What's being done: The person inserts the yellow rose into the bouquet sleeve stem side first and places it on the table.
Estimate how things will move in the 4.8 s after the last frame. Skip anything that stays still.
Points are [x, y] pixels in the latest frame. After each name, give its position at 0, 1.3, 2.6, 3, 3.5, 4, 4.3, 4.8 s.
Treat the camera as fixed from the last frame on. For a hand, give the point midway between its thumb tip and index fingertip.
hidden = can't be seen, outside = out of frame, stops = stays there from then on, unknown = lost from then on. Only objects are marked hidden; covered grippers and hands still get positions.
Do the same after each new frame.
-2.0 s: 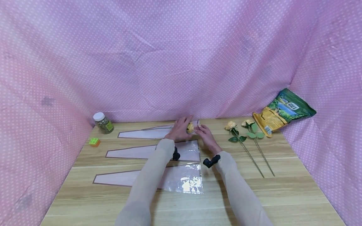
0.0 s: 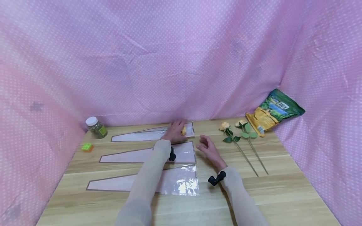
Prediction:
left hand: [186, 129] [172, 144] [174, 160] stops
right hand: [198, 141] [198, 145] [193, 156] [192, 155] [188, 156] [185, 150] [185, 146] [195, 137]

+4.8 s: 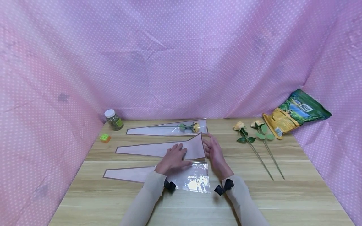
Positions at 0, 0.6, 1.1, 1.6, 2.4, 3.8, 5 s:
left hand: [188, 158] [190, 149] [191, 146] [193, 149] [191, 152] [194, 154] [193, 150]
right hand: [209, 136] [211, 135] [207, 133] [203, 133] [200, 138] [196, 138] [202, 139]

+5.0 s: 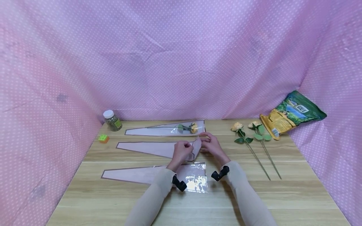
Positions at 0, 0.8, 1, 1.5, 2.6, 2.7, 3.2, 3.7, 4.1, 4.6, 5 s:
right hand: [200, 139] [200, 141] [200, 142] [203, 144] [203, 149] [203, 149] [202, 150] [202, 146] [214, 139] [236, 134] [249, 137]

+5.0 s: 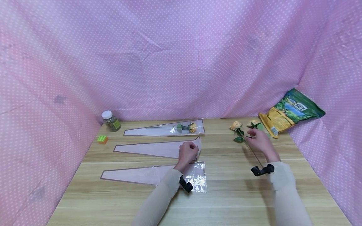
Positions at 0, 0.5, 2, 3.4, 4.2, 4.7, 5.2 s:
yellow rose with leafy stem: [247, 143] [248, 145] [251, 139] [252, 139] [249, 140] [242, 138] [232, 139]
right hand: [247, 136] [250, 146] [253, 142] [254, 139] [247, 139] [238, 139] [230, 138]

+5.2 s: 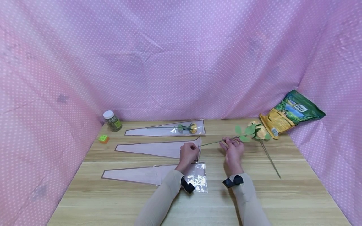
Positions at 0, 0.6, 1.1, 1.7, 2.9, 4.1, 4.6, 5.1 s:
yellow rose with leafy stem: [235, 137] [230, 138] [225, 141] [220, 141] [219, 142] stops
left hand: [197, 152] [198, 152] [199, 151] [200, 151] [201, 150] [202, 149] stops
right hand: [230, 139] [226, 139] [221, 141] [217, 142] [216, 142] [225, 141] stops

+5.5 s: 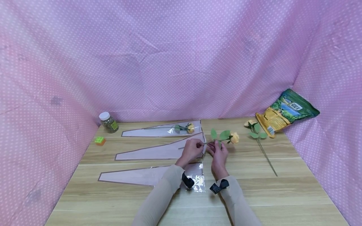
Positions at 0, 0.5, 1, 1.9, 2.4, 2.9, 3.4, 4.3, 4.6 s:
yellow rose with leafy stem: [210, 143] [208, 143] [207, 142] [206, 144] [204, 144] [201, 144] stops
right hand: [215, 142] [213, 142] [218, 141] [218, 143] [214, 143] [211, 142] [211, 142] [222, 141] [224, 140]

